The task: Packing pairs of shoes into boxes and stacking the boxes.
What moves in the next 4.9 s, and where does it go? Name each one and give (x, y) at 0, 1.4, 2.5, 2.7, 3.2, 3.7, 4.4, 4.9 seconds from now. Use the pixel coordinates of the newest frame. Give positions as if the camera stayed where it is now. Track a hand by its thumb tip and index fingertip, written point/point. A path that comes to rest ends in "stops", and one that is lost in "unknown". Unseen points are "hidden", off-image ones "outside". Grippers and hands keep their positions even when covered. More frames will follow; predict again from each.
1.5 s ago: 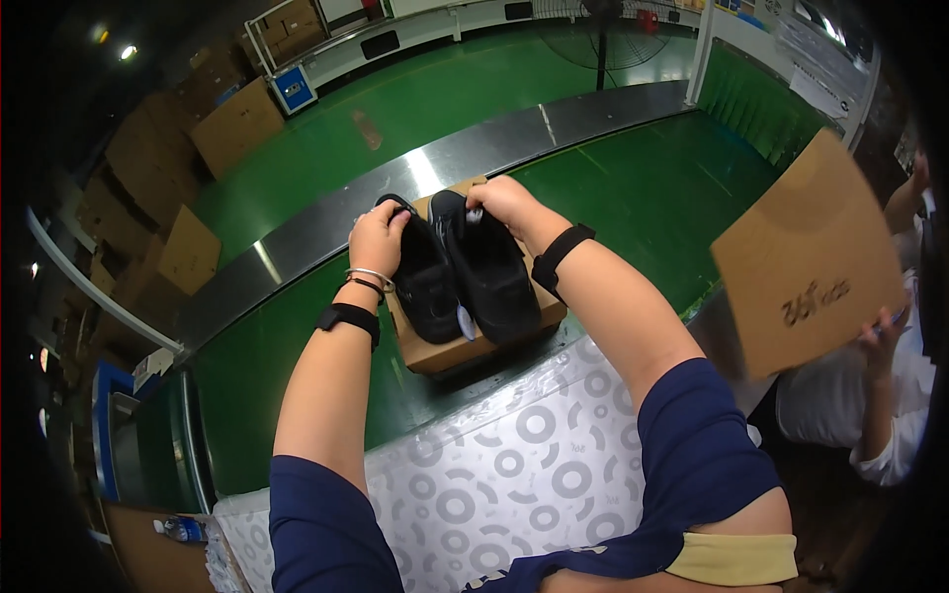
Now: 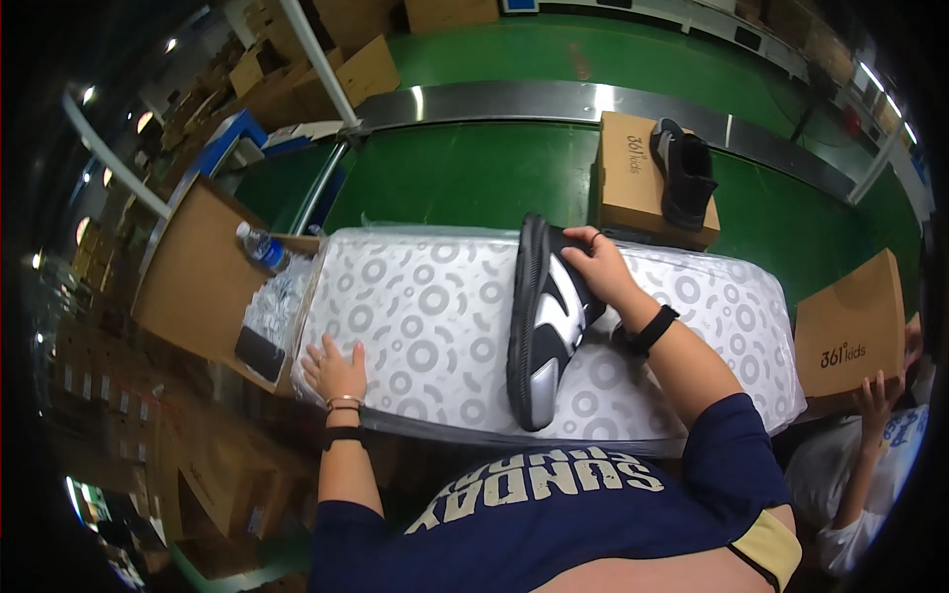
black and white sneaker: (682, 173) (670, 169) (646, 345) (646, 345) (646, 345) (646, 345) hidden hidden
brown 361 kids shoebox: (649, 181) (649, 181) (649, 181) (649, 181) (649, 181) (649, 181) (649, 181) (617, 168)
patterned tissue paper sheet: (452, 329) (620, 324) (683, 313) (686, 308) (686, 311) (686, 311) (612, 316) (634, 306)
left hand: (357, 348)/(322, 337) (648, 371)/(684, 315) (584, 358)/(596, 322) (580, 359)/(593, 325) (584, 358)/(595, 322) (581, 362)/(591, 322) (556, 261)/(571, 236) (551, 184)/(542, 204)
right hand: (564, 251)/(565, 235) (664, 188)/(685, 169) (736, 382)/(742, 373) (748, 388)/(762, 379) (751, 390)/(764, 382) (752, 387)/(763, 385) (663, 451)/(659, 453) (654, 224)/(672, 201)

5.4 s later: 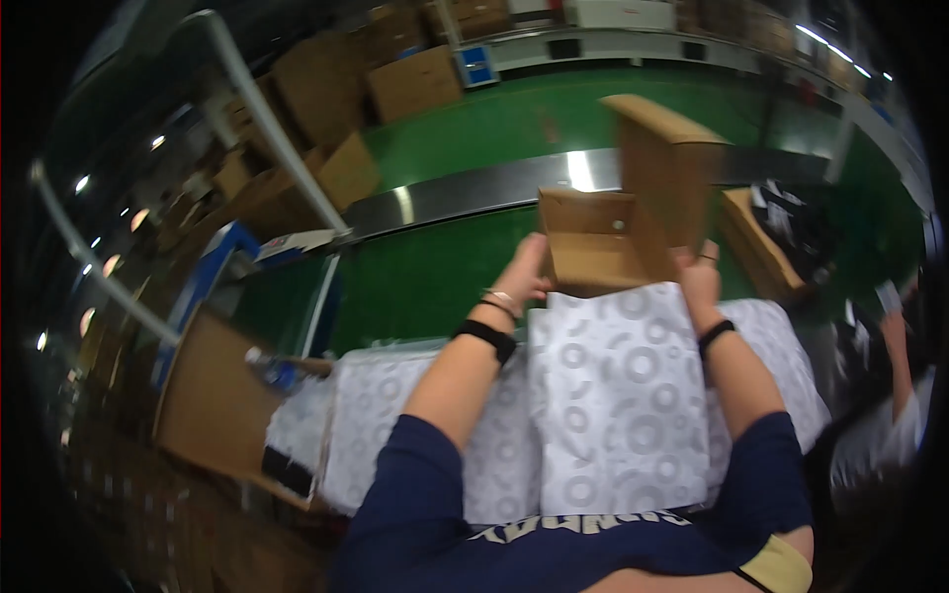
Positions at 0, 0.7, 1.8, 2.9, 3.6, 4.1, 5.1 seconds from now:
brown 361 kids shoebox: (615, 237) (560, 259) (542, 269) (511, 278) (511, 278) (511, 278) (542, 257)
patterned tissue paper sheet: (620, 400) (587, 399) (541, 254) (499, 272) (499, 272) (499, 272) hidden
left hand: (538, 233)/(541, 240) (540, 456)/(517, 396) (302, 439)/(301, 441) (322, 421)/(317, 418) (319, 414)/(320, 415) (276, 414)/(278, 422) (497, 273)/(485, 285)
right hand: (673, 247)/(708, 243) (650, 457)/(643, 402) (563, 308)/(564, 301) (598, 336)/(599, 325) (595, 338)/(596, 327) (600, 338)/(600, 328) (580, 283)/(597, 275)

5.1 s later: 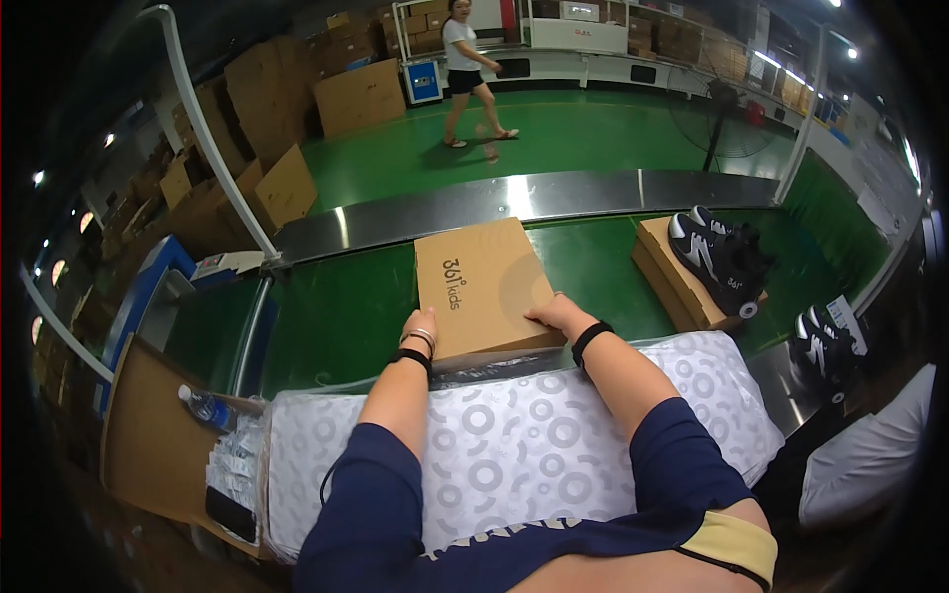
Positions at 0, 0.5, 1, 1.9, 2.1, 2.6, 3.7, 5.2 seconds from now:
brown 361 kids shoebox: (483, 292) (429, 406) outside hidden hidden hidden hidden hidden
black and white sneaker: (712, 267) (712, 267) (712, 267) (712, 267) (712, 267) (712, 267) (552, 267) (473, 459)
brown 361 kids shoebox: (679, 282) (679, 282) (679, 282) (679, 282) (679, 282) (700, 288) (521, 305) (521, 305)
patterned tissue paper sheet: (512, 452) (512, 452) (512, 452) (512, 452) (512, 452) (512, 452) (512, 452) (416, 466)
left hand: (436, 304)/(424, 315) (353, 421)/(348, 399) outside unknown
right hand: (523, 317)/(541, 307) (591, 374)/(571, 345) outside/(442, 563) outside outside/(301, 584) (714, 292)/(729, 290) (626, 227)/(627, 201) (463, 389)/(463, 364)

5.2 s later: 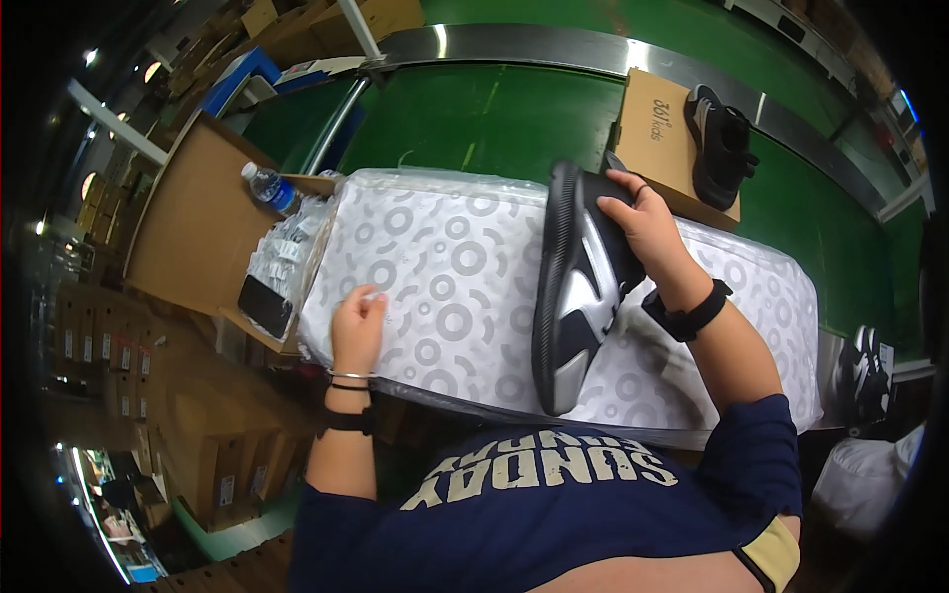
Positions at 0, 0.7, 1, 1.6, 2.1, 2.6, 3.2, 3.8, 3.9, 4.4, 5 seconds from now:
black and white sneaker: (719, 145) (719, 145) (719, 145) (719, 145) (731, 158) (683, 322) (682, 332) stops
brown 361 kids shoebox: (670, 148) (670, 148) (670, 148) (670, 148) (670, 148) (670, 148) (670, 148) (670, 148) (670, 148) (646, 122) (668, 124)
patterned tissue paper sheet: (482, 289) (477, 278) (485, 290) (646, 324) (643, 322) (760, 329) (705, 313) (691, 319) (637, 311) (606, 284) (606, 284)
left hand: (388, 298)/(373, 287) (377, 316)/(355, 297) (445, 273)/(434, 213) (641, 338)/(661, 291) (677, 354)/(702, 285) (640, 462)/(684, 436) (597, 336)/(613, 285) (625, 197)/(631, 185) (580, 201)/(577, 169) (564, 108)/(588, 138) (577, 96)/(591, 134)
right hand: (601, 200)/(602, 178) (614, 207)/(617, 191) (563, 183)/(596, 127) (741, 223)/(745, 198) (768, 158)/(758, 150) (639, 417)/(639, 401) (775, 383)/(786, 380) (671, 507)/(675, 501) (781, 439)/(791, 454) (662, 197)/(691, 159) (692, 190)/(732, 158)

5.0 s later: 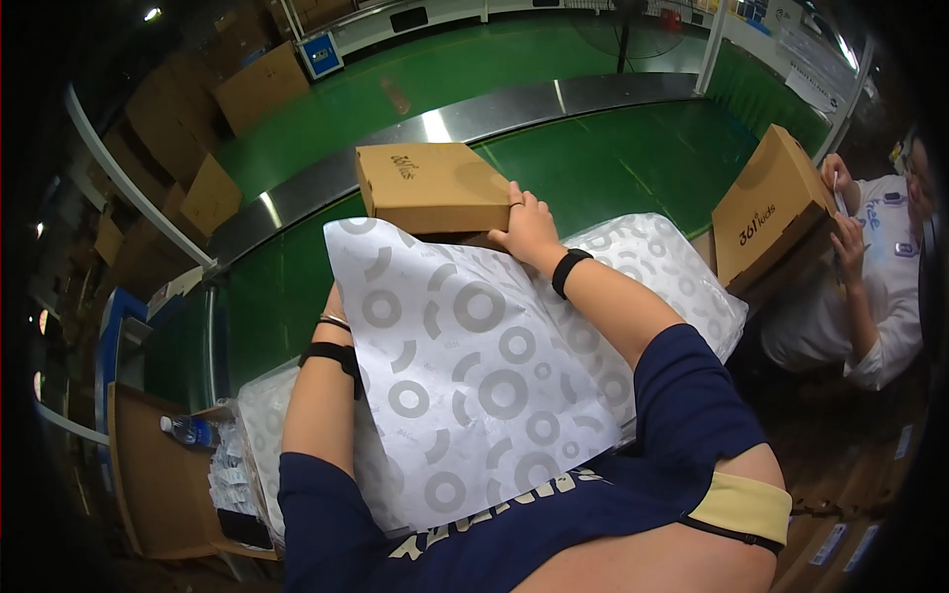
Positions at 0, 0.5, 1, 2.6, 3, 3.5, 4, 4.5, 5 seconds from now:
brown 361 kids shoebox: (437, 200) (435, 224) (435, 224) (423, 221) (417, 228) (419, 227) (432, 206) (439, 219) (360, 276)
patterned tissue paper sheet: (460, 371) (524, 297) (471, 412) (413, 217) (409, 225) (409, 225) hidden hidden hidden
left hand: (349, 237)/(385, 253) (341, 260)/(359, 269) (336, 388)/(371, 337) (210, 400)/(212, 406) (224, 470)/(224, 475) (159, 340)/(167, 342) (391, 220)/(415, 256) (352, 238)/(358, 245) (234, 404)/(245, 389)
right hand: (493, 235)/(511, 181) (572, 201)/(547, 210) (436, 322)/(439, 258) (459, 261)/(459, 263) (461, 280)/(455, 268) (511, 271)/(536, 266) (471, 205)/(495, 188) (490, 201)/(506, 190) (484, 243)/(483, 199)

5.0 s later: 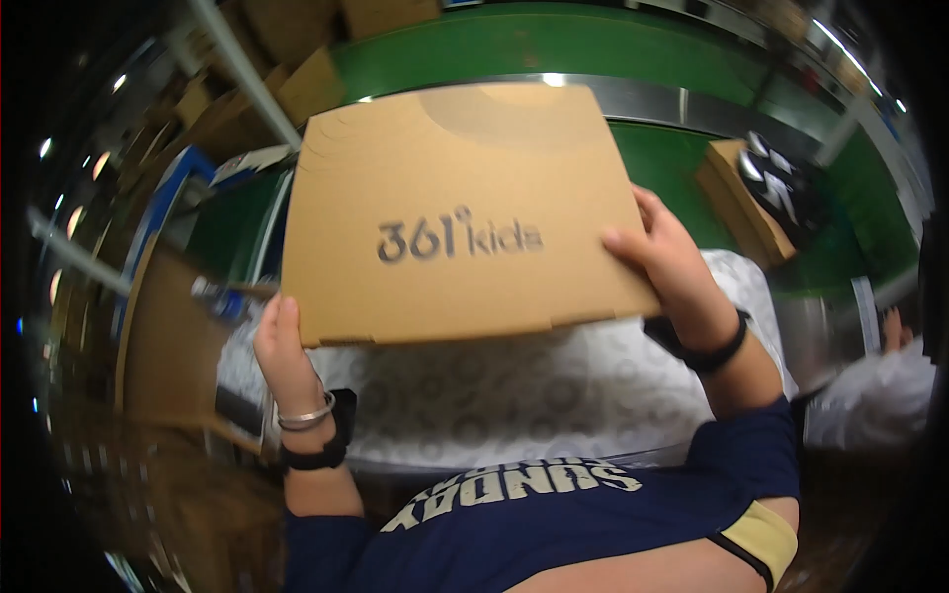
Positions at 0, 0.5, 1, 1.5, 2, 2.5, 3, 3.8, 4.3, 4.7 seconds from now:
brown 361 kids shoebox: (467, 215) (407, 385) (248, 538) (158, 557) (168, 554) (165, 535) (166, 518) (152, 518) hidden hidden
left hand: (284, 298)/(301, 285) (397, 466)/(386, 435) outside/(246, 570) unknown
right hand: (607, 232)/(610, 187) (505, 225)/(484, 227) (387, 564)/(353, 441) (140, 514)/(133, 482) (165, 528)/(152, 501) (264, 424)/(243, 399) (285, 420)/(272, 398) (282, 418)/(260, 395) (491, 443)/(495, 399) (641, 341)/(665, 300)

